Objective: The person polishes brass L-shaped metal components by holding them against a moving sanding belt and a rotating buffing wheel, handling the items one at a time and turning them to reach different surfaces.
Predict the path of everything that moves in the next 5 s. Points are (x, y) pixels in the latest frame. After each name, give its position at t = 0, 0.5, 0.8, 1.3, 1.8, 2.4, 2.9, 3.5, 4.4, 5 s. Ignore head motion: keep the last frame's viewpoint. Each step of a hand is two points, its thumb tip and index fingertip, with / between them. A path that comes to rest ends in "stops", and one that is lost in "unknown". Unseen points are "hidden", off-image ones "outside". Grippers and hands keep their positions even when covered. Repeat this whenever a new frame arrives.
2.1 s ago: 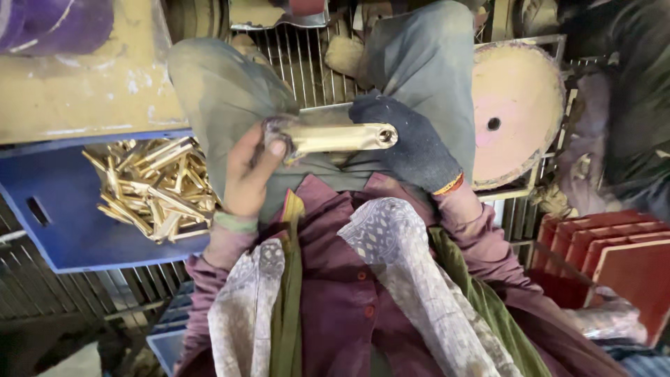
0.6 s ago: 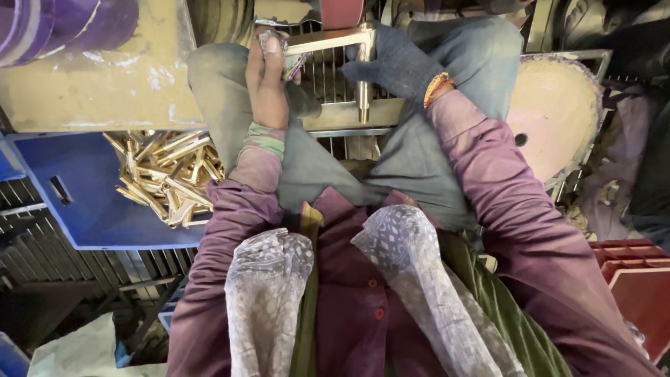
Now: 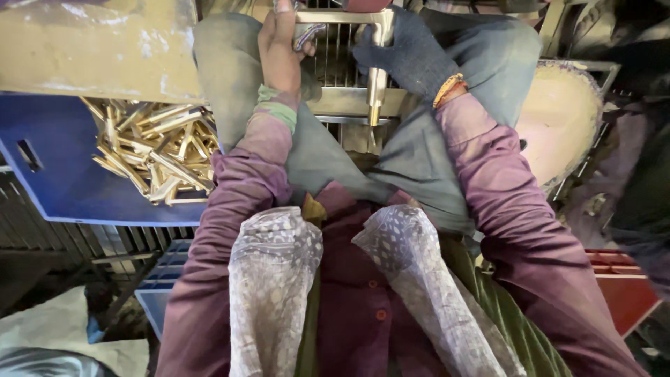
brass L-shaped component: (345, 17) (349, 20) (359, 16) (375, 79) (374, 108) (352, 16) (352, 12) (355, 6) (385, 150) (397, 105)
small patterned cloth rag: (305, 35) (317, 34) (326, 27) (318, 70) (301, 114) (303, 34) (308, 30) (305, 21) (302, 132) (322, 93)
left hand: (282, 3)/(300, 12) (298, 8)/(315, 22) (311, 6)/(324, 17) (307, 57)/(323, 50) (303, 127)/(309, 93) (283, 9)/(304, 7) outside/(304, 11) outside/(304, 1) (311, 154)/(319, 110) (333, 115)/(347, 76)
right hand: (356, 52)/(365, 42) (349, 57)/(363, 53) (343, 55)/(360, 56) (380, 128)/(393, 100) (391, 119)/(390, 86) (367, 45)/(373, 46) (366, 38)/(369, 35) (367, 35)/(374, 26) (396, 184)/(407, 151) (408, 141)/(414, 112)

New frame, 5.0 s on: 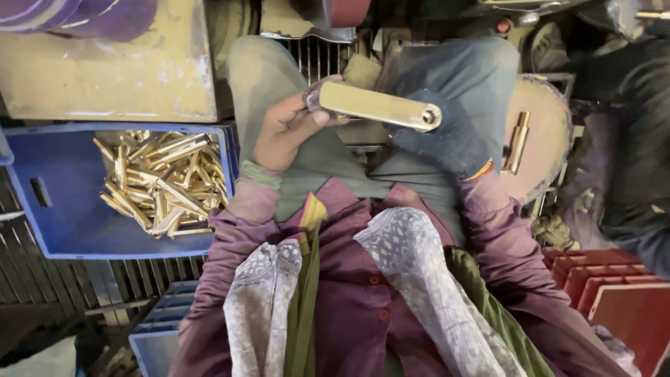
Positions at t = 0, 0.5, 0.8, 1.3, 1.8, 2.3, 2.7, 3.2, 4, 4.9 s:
brass L-shaped component: (382, 107) (379, 54) (382, 45) (362, 38) (374, 38) (357, 39) (365, 39) (377, 39) (372, 36) (364, 40)
small patterned cloth rag: (315, 97) (340, 72) (345, 64) (328, 60) (340, 61) (322, 62) (331, 61) (342, 62) (336, 58) (329, 63)
left hand: (326, 115)/(336, 83) (331, 68)/(343, 57) (334, 53)/(346, 50) (316, 53)/(324, 49) (328, 53)/(337, 48) (311, 53)/(320, 48) (318, 51)/(325, 52) (329, 51)/(338, 48) (324, 47)/(331, 46) (317, 54)/(325, 51)
right hand: (395, 140)/(397, 113) (394, 78)/(388, 62) (385, 59)/(389, 57) (370, 51)/(380, 57) (379, 50)/(390, 57) (366, 49)/(374, 55) (371, 49)/(378, 54) (380, 48)/(385, 52) (377, 45)/(384, 50) (367, 49)/(375, 55)

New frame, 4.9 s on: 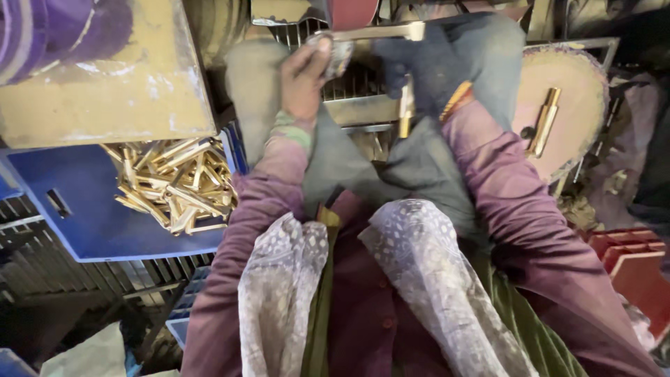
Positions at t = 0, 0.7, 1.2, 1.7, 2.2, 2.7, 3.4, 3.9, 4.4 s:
brass L-shaped component: (377, 32) (404, 30) (382, 25) (356, 30) (366, 28) (409, 29) (423, 153) (400, 124) (394, 32)
small patterned cloth rag: (338, 57) (364, 52) (342, 50) (319, 55) (329, 54) (369, 49) (352, 170) (337, 138) (354, 62)
left hand: (324, 47)/(333, 43) (347, 39)/(358, 40) (329, 38)/(338, 38) (306, 42)/(316, 40) (315, 44)/(321, 41) (359, 31)/(372, 31) (370, 185)/(371, 143) (353, 156)/(357, 122) (344, 53)/(356, 45)
right hand: (380, 46)/(389, 53) (408, 45)/(414, 50) (390, 41)/(401, 52) (367, 44)/(378, 53) (376, 45)/(382, 54) (413, 47)/(420, 49) (435, 147)/(434, 127) (397, 136)/(404, 114) (399, 62)/(402, 51)

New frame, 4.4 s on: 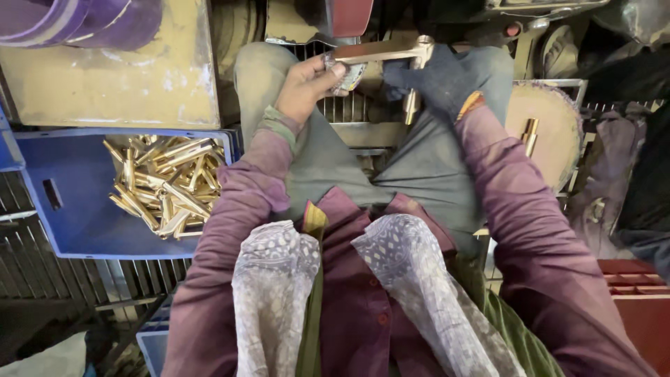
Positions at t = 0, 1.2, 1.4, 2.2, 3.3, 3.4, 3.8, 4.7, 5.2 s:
brass L-shaped component: (385, 51) (388, 37) (357, 36) (366, 38) (364, 37) (355, 33) (397, 42) (387, 154) (363, 157)
small patterned cloth rag: (349, 76) (353, 57) (326, 59) (334, 61) (333, 60) (323, 58) (364, 61) (347, 123) (329, 123)
left hand: (340, 67)/(351, 62) (342, 47)/(350, 46) (314, 50)/(320, 48) (324, 48)/(333, 46) (318, 46)/(325, 48) (310, 47)/(320, 45) (348, 45)/(361, 47) (344, 128)/(358, 109) (324, 120)/(342, 107)
right hand: (389, 77)/(393, 69) (389, 60)/(391, 62) (365, 61)/(370, 64) (374, 58)/(378, 62) (369, 56)/(373, 59) (362, 57)/(369, 61) (392, 73)/(401, 74) (369, 205)/(373, 187) (398, 179)/(400, 163)

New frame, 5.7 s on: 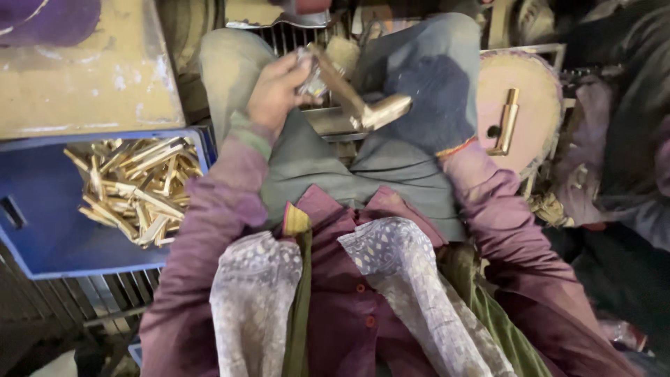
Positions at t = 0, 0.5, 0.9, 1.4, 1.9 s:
brass L-shaped component: (343, 90) (329, 58) (325, 52) (319, 54) (299, 15)
small patterned cloth rag: (311, 75) (304, 57) (302, 61) (299, 68) (274, 41)
left hand: (306, 61)/(320, 57) (298, 40)/(311, 39) (295, 41)/(305, 39) (288, 47)/(296, 46) (278, 28)/(279, 14)
right hand: (385, 102)/(396, 91) (360, 59)/(378, 54) (361, 55)/(374, 44) (347, 54)/(362, 37) (349, 25)/(356, 13)

